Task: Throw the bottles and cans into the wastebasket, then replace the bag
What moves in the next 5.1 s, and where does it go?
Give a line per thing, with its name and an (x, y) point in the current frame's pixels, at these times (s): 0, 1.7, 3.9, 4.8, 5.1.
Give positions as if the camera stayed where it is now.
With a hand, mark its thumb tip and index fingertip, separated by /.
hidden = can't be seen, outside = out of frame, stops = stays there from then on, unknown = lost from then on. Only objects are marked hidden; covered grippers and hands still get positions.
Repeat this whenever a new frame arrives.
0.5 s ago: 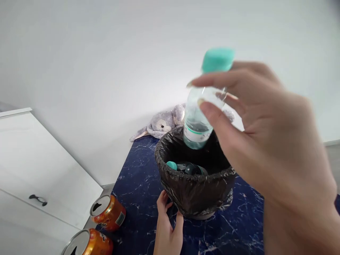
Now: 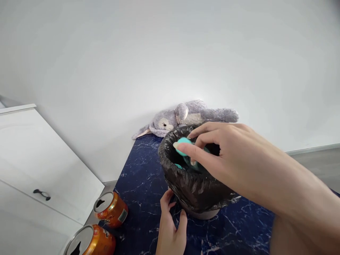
clear plastic bottle with teal cap: (192, 154) (206, 163) stops
orange soda can: (112, 210) (108, 207) (185, 151) stops
orange soda can: (92, 242) (92, 242) (92, 242) (83, 251) (83, 252)
left hand: (179, 202)/(172, 190) (180, 200)/(173, 190) (184, 208)/(172, 191) stops
right hand: (179, 142)/(197, 159) (109, 227)/(104, 208) (88, 238)/(80, 225) outside/(77, 249) outside/(79, 246)

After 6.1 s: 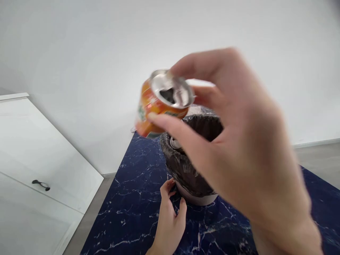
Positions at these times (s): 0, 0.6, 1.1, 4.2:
orange soda can: (162, 104) (190, 134) stops
black bin liner bag: (189, 166) (189, 166) (189, 166) (181, 139)
left hand: (182, 195)/(174, 180) (183, 193)/(173, 179) (182, 191)/(173, 179) (82, 112)/(88, 130)
right hand: (163, 115)/(144, 83) (207, 103)/(205, 78) (207, 98)/(204, 92) (224, 79)/(219, 86)

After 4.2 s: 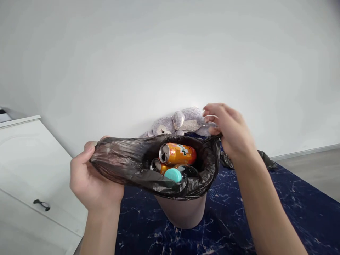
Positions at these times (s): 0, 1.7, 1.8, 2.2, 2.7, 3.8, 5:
black bin liner bag: (165, 169) (173, 159) (174, 159) (171, 165) (164, 167) (173, 151) (169, 164)
right hand: (205, 109)/(203, 112) (249, 101)/(266, 92) (257, 98)/(277, 88) (223, 104)/(227, 97) (191, 182)/(185, 179) (226, 119)/(220, 130) (198, 133)/(220, 161)

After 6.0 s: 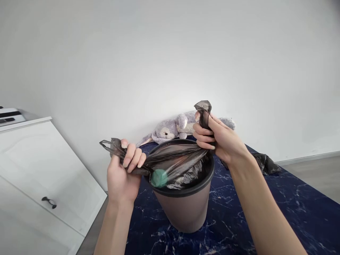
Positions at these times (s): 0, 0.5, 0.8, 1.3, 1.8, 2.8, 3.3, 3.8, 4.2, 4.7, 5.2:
black bin liner bag: (175, 164) (179, 172) (177, 178) (170, 181) (157, 167) (184, 179) (177, 189) (174, 184) (167, 188) (167, 191) (163, 184)
left hand: (124, 144)/(126, 149) (158, 149)/(160, 171) (167, 163)/(165, 173) (151, 154)/(161, 155) (166, 184)/(165, 195) (172, 178)/(174, 177) (156, 172)/(164, 174) (168, 174)/(168, 169) (150, 150)/(164, 160) (161, 154)/(165, 161) (152, 149)/(153, 156)

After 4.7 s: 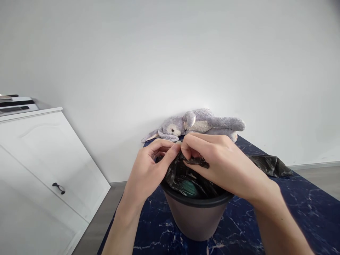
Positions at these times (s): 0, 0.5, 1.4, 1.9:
black bin liner bag: (187, 178) (181, 173) (188, 174) (185, 173)
left hand: (181, 143)/(184, 151) (168, 139)/(168, 148) (164, 136)/(159, 148) (161, 134)/(157, 147)
right hand: (193, 156)/(195, 161) (196, 170)/(196, 174) (187, 149)/(197, 165) (191, 166)/(186, 162)

